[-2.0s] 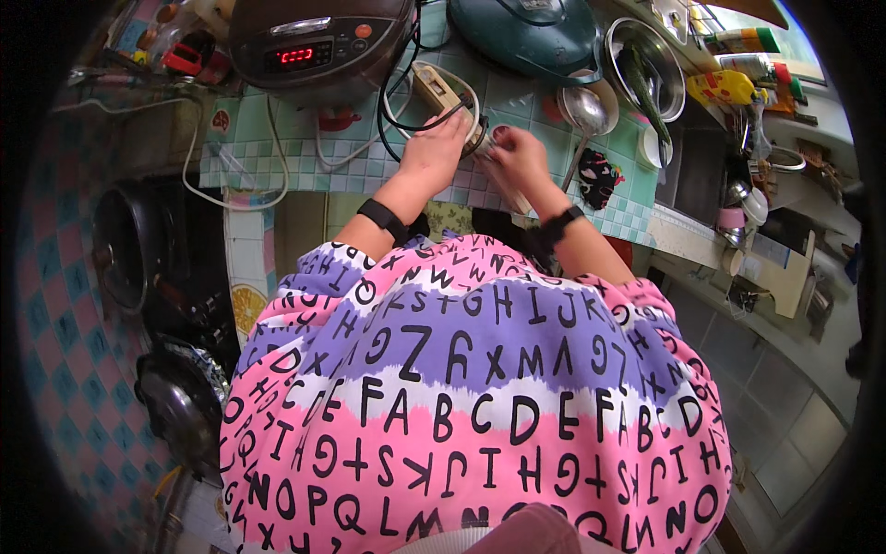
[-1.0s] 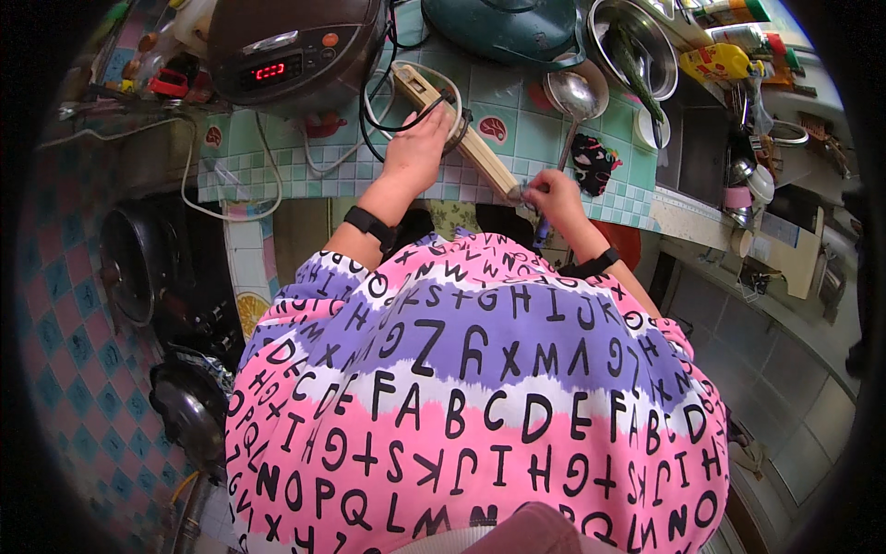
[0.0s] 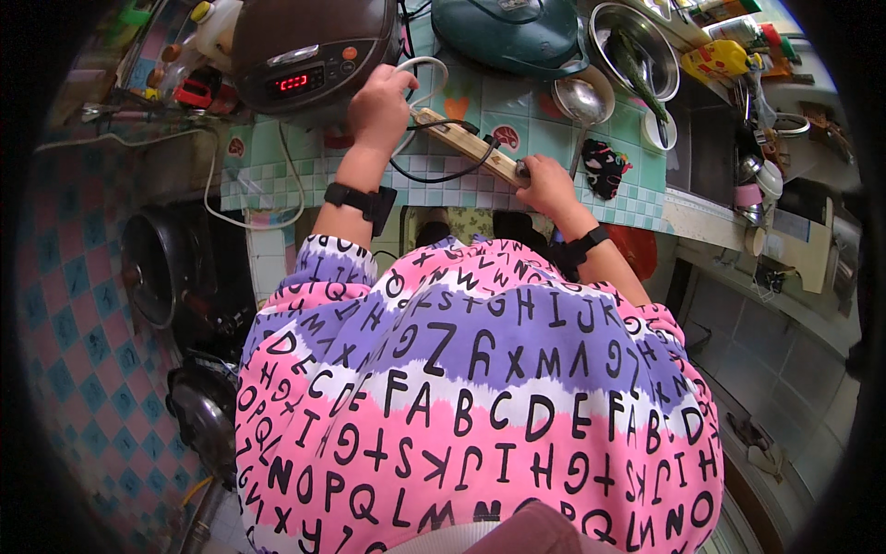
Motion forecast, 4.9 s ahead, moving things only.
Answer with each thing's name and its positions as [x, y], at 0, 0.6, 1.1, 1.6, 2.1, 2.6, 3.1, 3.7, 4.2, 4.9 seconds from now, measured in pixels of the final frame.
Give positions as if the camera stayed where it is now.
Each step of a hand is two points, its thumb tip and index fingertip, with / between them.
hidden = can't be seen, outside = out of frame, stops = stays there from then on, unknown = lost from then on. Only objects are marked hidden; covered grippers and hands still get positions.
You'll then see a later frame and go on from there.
cream power strip: [485, 154] [491, 155] [493, 159] [491, 157] [498, 158] stops
small grey cleaning cloth: [522, 169] [524, 169] [518, 152] [478, 154] [505, 152] [499, 148] [492, 146] [483, 134] [470, 136] [505, 148]
left hand: [396, 84]/[414, 73] [432, 135]/[437, 92] [441, 138]/[440, 114] stops
right hand: [523, 187]/[526, 170] [524, 189]/[524, 167] [518, 168]/[519, 144] [497, 179]/[478, 154] [526, 195]/[502, 170] [530, 194]/[510, 170] [530, 193]/[505, 167] [493, 175]/[472, 151] [482, 172]/[463, 146] [520, 186]/[509, 155]

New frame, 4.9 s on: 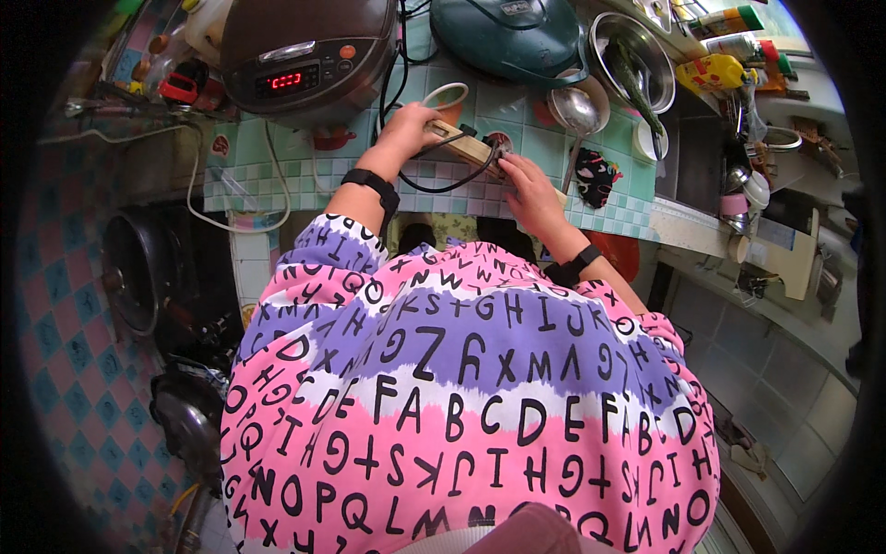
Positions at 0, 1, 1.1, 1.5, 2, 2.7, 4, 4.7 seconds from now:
small grey cleaning cloth: [498, 154] [494, 151] [511, 162] [493, 154] [494, 155] [496, 162] [426, 137] [446, 129]
left hand: [437, 138]/[439, 117] [432, 139]/[435, 119] [432, 139]/[434, 119] [430, 143]/[432, 121] [428, 150]/[432, 124] [424, 155]/[429, 128] [434, 149]/[430, 92] [435, 154]/[426, 93]
right hand: [512, 193]/[503, 161] [500, 172]/[491, 154] [517, 182]/[510, 163] [494, 172]/[489, 156] [488, 175]/[478, 152] [496, 192]/[480, 165] [426, 137]/[423, 127] [447, 136]/[451, 129]

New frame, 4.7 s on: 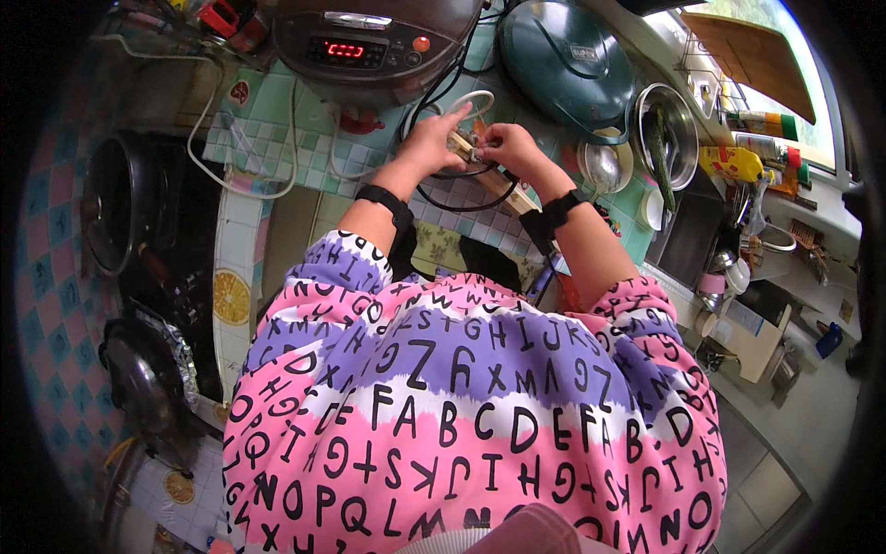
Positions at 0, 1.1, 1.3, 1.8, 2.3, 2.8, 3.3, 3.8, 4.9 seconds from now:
small grey cleaning cloth: [476, 147] [463, 144] [480, 148] [522, 204] [505, 170] [500, 152] [509, 157] [503, 151] [497, 165]
right hand: [475, 154]/[480, 148] [452, 125]/[459, 121] [481, 149]/[487, 141] [532, 207]/[534, 197] [492, 189]/[496, 176] [490, 186]/[493, 179] [483, 185]/[482, 165] [489, 186]/[486, 164] [494, 181]/[496, 177]

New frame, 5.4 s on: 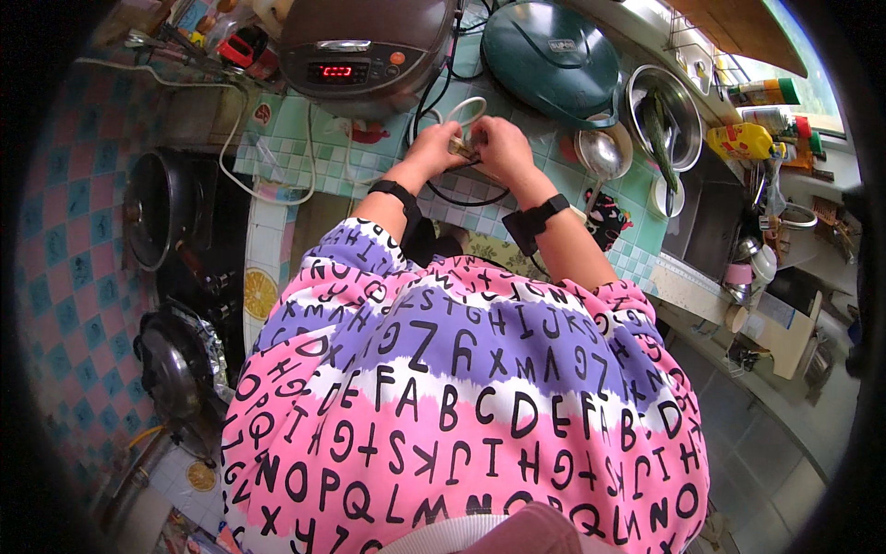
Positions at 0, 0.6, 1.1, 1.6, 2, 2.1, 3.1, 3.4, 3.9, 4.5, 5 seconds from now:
small grey cleaning cloth: [464, 145] [481, 148] [483, 143] [481, 144] [480, 142] [476, 139] [462, 133] [465, 140] [469, 140] [466, 142] [461, 137]
left hand: [465, 159]/[457, 135] [472, 162]/[460, 138] [474, 159]/[460, 137] [472, 158]/[459, 137] [472, 159]/[459, 137] [472, 159]/[459, 137] [464, 158]/[465, 105] stops
right hand: [478, 142]/[478, 130] [480, 152]/[486, 141] [479, 153]/[485, 145] [478, 150]/[486, 147] [474, 151]/[481, 144] [472, 150]/[480, 142] [455, 143]/[468, 129] [457, 151]/[470, 138] [460, 147]/[472, 135] [462, 149]/[469, 138] [453, 143]/[465, 133]

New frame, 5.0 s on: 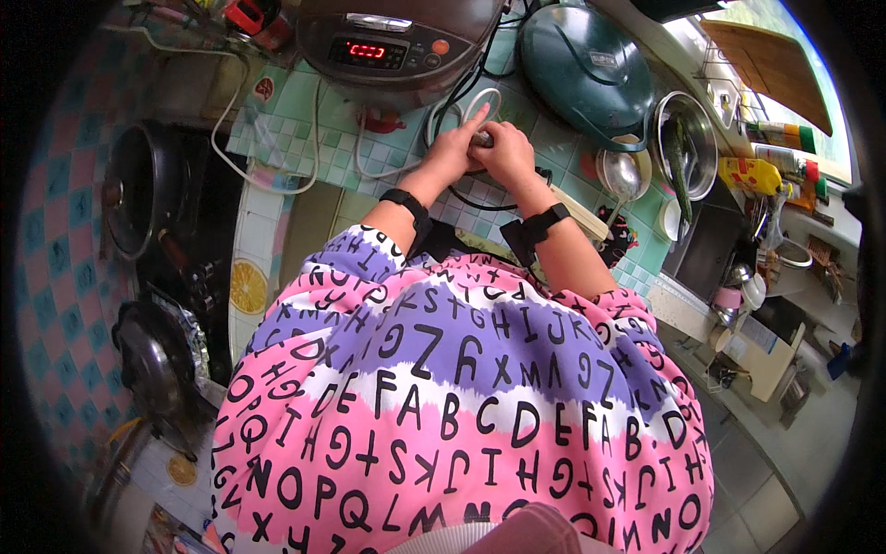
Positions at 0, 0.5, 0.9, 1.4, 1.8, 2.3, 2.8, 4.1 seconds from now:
small grey cleaning cloth: [482, 138] [482, 135] [487, 142] [520, 151] [499, 148] stops
right hand: [473, 143]/[486, 134] [473, 145]/[479, 133] [492, 144]/[490, 133] [515, 156]/[522, 148] [495, 154]/[502, 144] stops

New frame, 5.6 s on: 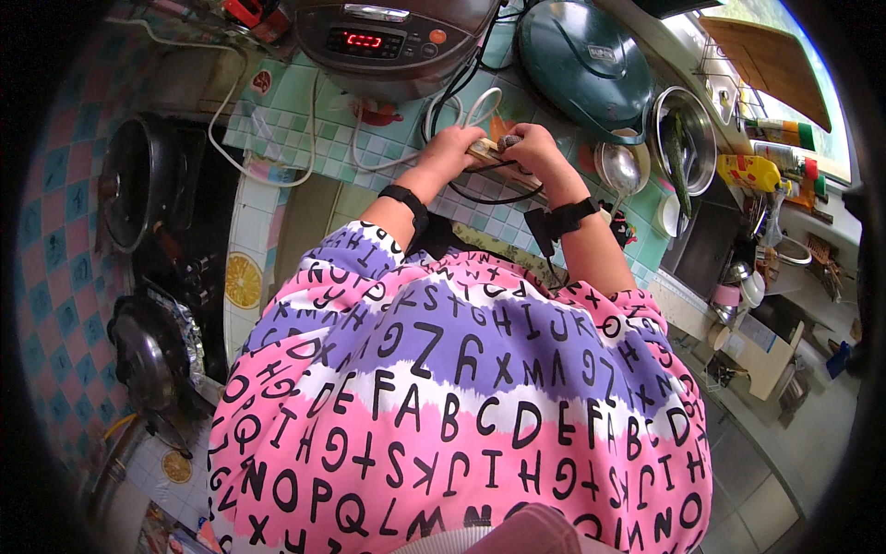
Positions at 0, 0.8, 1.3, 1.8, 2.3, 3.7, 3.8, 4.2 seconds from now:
small grey cleaning cloth: [508, 143] [510, 133] [501, 139] [505, 146] [499, 144] [523, 172] [561, 190] [520, 181]
left hand: [478, 157]/[483, 137] [477, 157]/[485, 137] [476, 156]/[484, 136] [478, 159]/[483, 138] [478, 159]/[483, 138] [469, 171]/[461, 146] [462, 169]/[460, 147] [443, 171]/[448, 154]
right hand: [498, 155]/[503, 143] [502, 139]/[504, 130] [498, 149]/[504, 136] [498, 157]/[505, 147] [498, 153]/[504, 144] [529, 181]/[535, 174] [558, 190]/[565, 188] [520, 201]/[522, 185]

